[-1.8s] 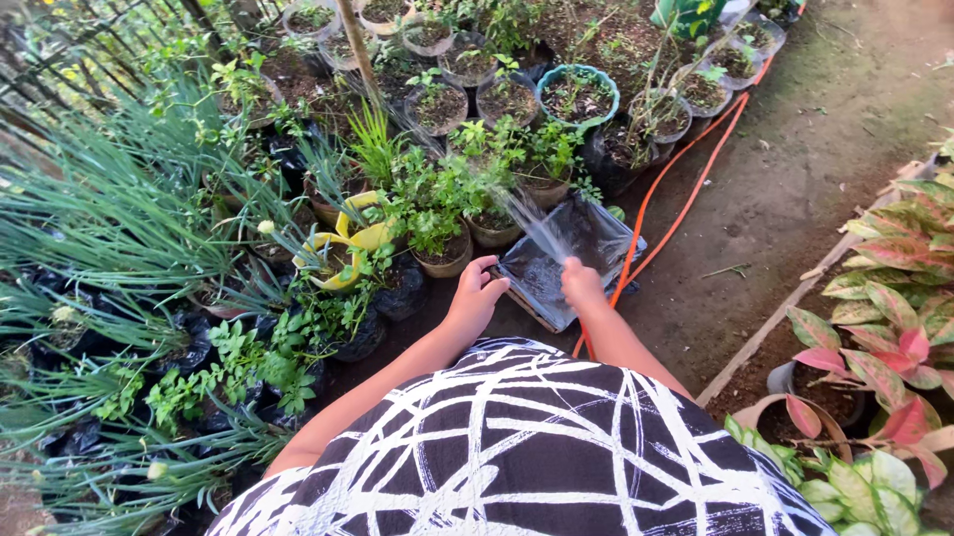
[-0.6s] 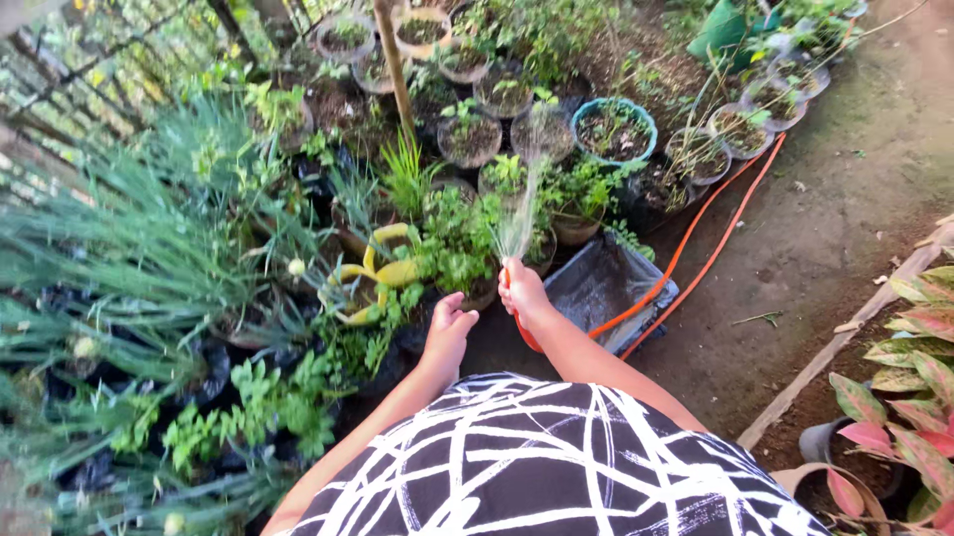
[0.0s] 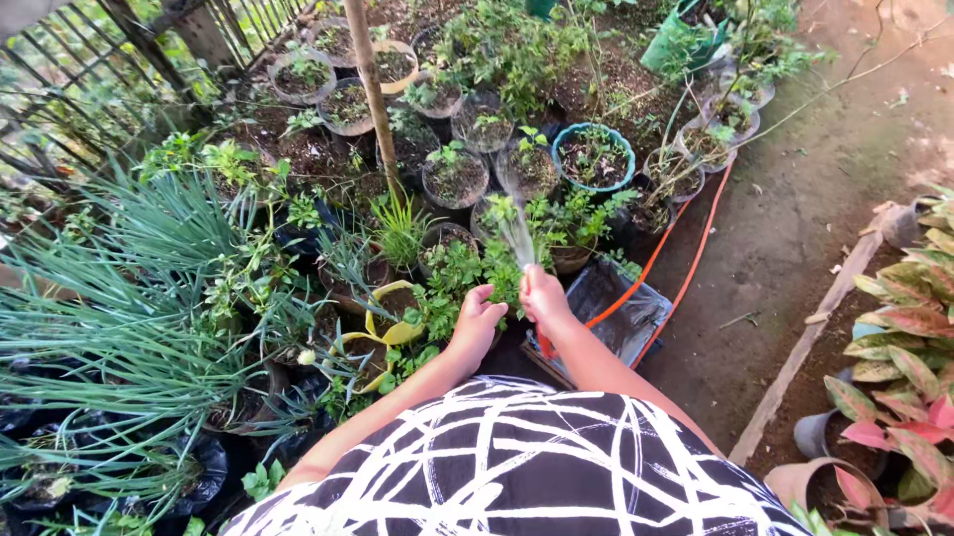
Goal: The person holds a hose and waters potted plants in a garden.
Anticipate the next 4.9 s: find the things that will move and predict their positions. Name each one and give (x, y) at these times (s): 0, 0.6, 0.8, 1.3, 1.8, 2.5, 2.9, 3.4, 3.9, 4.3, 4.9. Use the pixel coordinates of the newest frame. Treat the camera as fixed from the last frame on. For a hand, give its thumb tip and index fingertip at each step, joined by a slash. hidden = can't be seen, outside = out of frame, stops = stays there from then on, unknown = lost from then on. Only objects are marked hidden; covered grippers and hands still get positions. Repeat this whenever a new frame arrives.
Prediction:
orange garden hose: (543, 342) (536, 322) (533, 317) (521, 312) (530, 317) (560, 314) (566, 312) (576, 319) (584, 329) (583, 330) (560, 324)
left hand: (504, 305)/(490, 287) (478, 270)/(461, 254) (478, 270)/(460, 255) (462, 273)/(440, 259) (480, 273)/(457, 257) (515, 267)/(492, 249) (524, 269)/(501, 251) (542, 272)/(519, 252) (553, 281)/(534, 264) (552, 280)/(533, 264) (517, 281)/(496, 264)
right hand: (528, 266)/(526, 292) (502, 253)/(507, 277) (490, 255)/(498, 277) (477, 250)/(487, 272) (505, 255)/(510, 276) (543, 249)/(544, 272) (552, 246)/(552, 270) (565, 253)/(564, 275) (578, 266)/(577, 288) (575, 267)/(574, 289) (541, 264)/(544, 286)

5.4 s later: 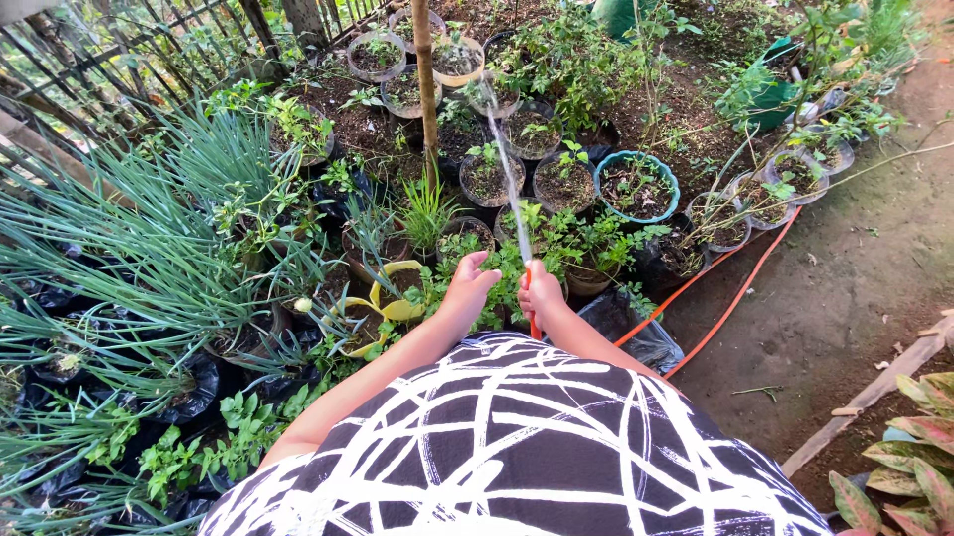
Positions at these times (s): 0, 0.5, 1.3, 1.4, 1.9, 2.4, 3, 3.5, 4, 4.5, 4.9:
orange garden hose: (534, 326) (538, 326) (536, 326) (536, 326) (537, 324) (539, 308) (535, 312) (509, 322) (486, 338) (485, 342) (492, 345)
left hand: (498, 272)/(485, 254) (501, 272)/(489, 254) (497, 273)/(484, 254) (497, 273)/(484, 254) (498, 271)/(485, 252) (496, 263)/(483, 244) (492, 264)/(479, 248) (461, 284)/(447, 270) (429, 304)/(415, 294) (428, 305)/(415, 296) (436, 306)/(423, 296)
right hand: (530, 262)/(527, 285) (532, 265)/(529, 286) (530, 261)/(527, 284) (530, 262)/(527, 283) (530, 259)/(528, 281) (538, 235)/(532, 257) (526, 246)/(523, 268) (489, 259)/(491, 281) (454, 280)/(461, 300) (453, 285)/(460, 305) (460, 287)/(467, 307)

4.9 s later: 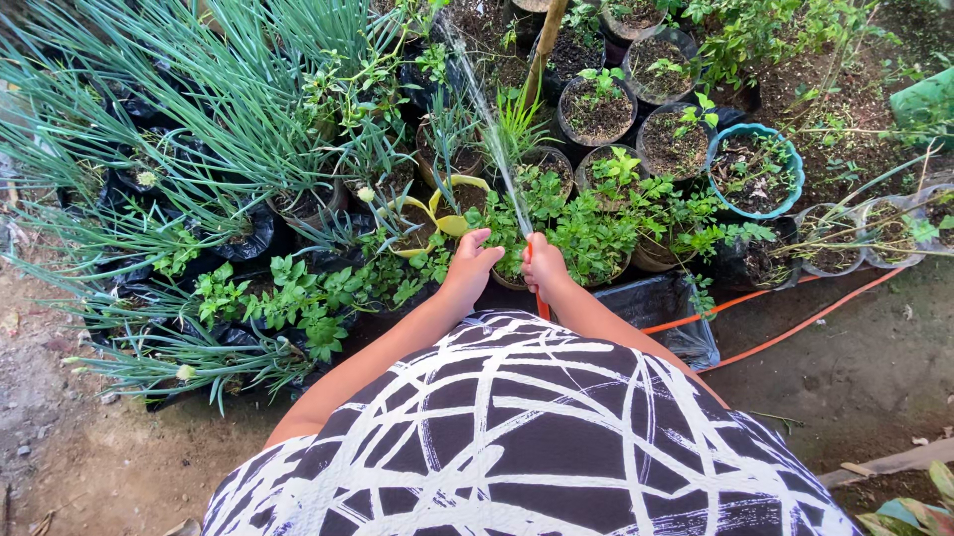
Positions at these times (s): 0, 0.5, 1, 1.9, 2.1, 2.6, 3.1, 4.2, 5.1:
orange garden hose: (543, 305) (577, 324) (596, 353) (592, 350) (598, 360) (606, 377) (604, 391) (610, 404) (614, 395)
left hand: (500, 249)/(489, 231) (539, 253)/(530, 232) (582, 270)/(577, 248) (569, 264)/(564, 242) (572, 266)/(567, 245) (584, 273)/(581, 253) (600, 291)/(597, 270) (621, 313)/(619, 294) (625, 308)/(623, 288)
right hand: (530, 235)/(530, 259) (590, 255)/(584, 276) (603, 288)/(598, 310) (598, 279)/(593, 300) (608, 287)/(601, 306) (629, 308)/(619, 325) (632, 325)/(622, 341) (662, 353)/(644, 363) (664, 345)/(649, 358)

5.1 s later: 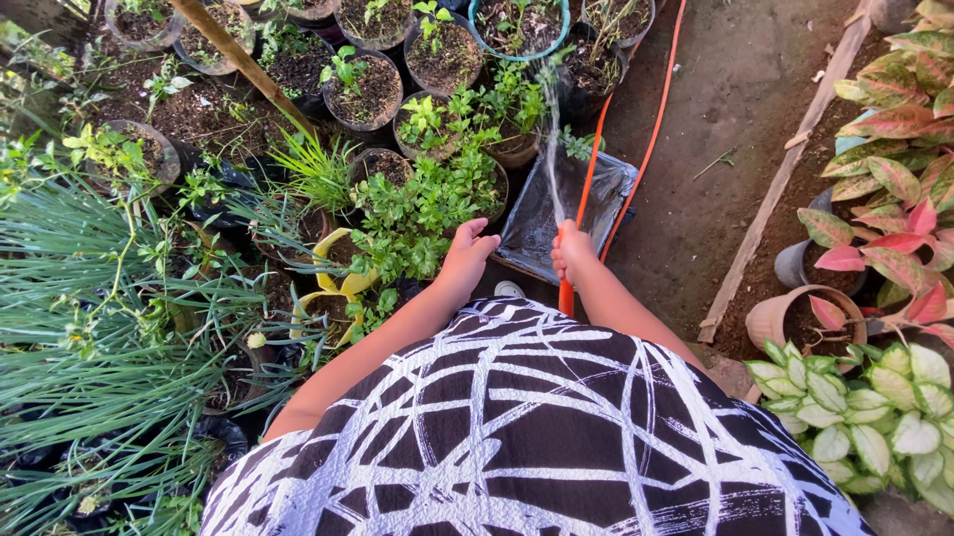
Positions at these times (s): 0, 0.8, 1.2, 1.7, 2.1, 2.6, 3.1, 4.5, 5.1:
orange garden hose: (565, 295) (545, 269) (543, 266) (530, 254) (529, 248) (555, 260) (582, 285) (578, 285) (573, 278)
left hand: (497, 238)/(487, 221) (453, 227)/(440, 209) (448, 226)/(434, 207) (433, 224)/(416, 204) (428, 224)/(412, 204) (466, 220)/(455, 201) (492, 225)/(484, 208) (497, 222)/(491, 207) (487, 220)/(480, 203)
right hand: (561, 224)/(560, 244) (526, 205)/(528, 225) (528, 201)/(529, 222) (507, 188)/(511, 210) (517, 170)/(516, 194) (580, 171)/(567, 196) (611, 211)/(599, 232) (590, 210)/(582, 232) (584, 203)/(576, 225)

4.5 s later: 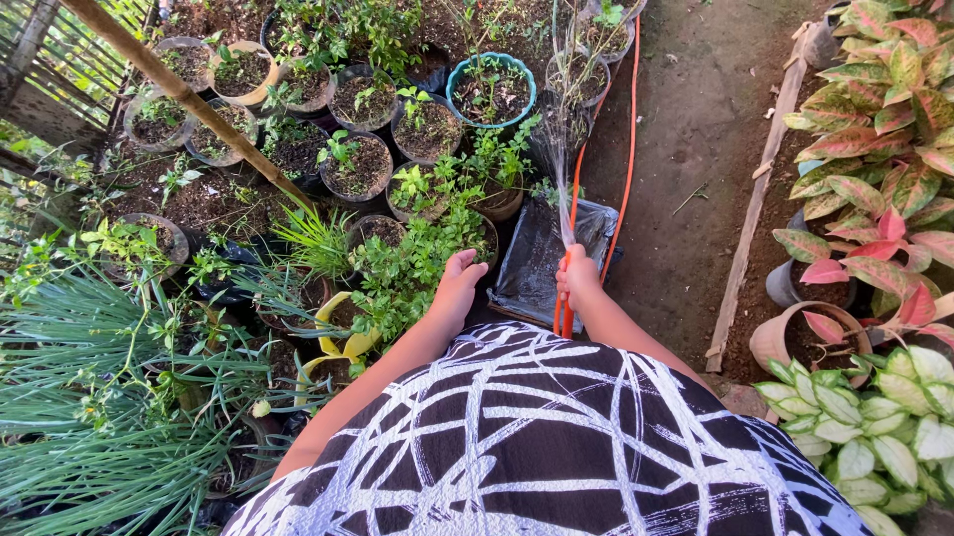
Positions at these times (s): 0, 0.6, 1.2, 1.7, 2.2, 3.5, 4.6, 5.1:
orange garden hose: (568, 317) (562, 311) (589, 323) (588, 325) (537, 309) (491, 289) (481, 265) (478, 255)
left hand: (483, 264)/(477, 252) (473, 262)/(465, 249) (473, 267)/(465, 254) (473, 274)/(466, 260) (458, 281)/(449, 267) (427, 289)/(414, 276) (400, 278)/(388, 263) (409, 251)/(396, 236)
right hand: (569, 246)/(565, 266) (563, 240)/(558, 261) (601, 255)/(594, 274) (599, 260)/(596, 277) (524, 239)/(525, 259) (463, 213)/(467, 236) (440, 182)/(447, 206) (443, 171)/(449, 197)

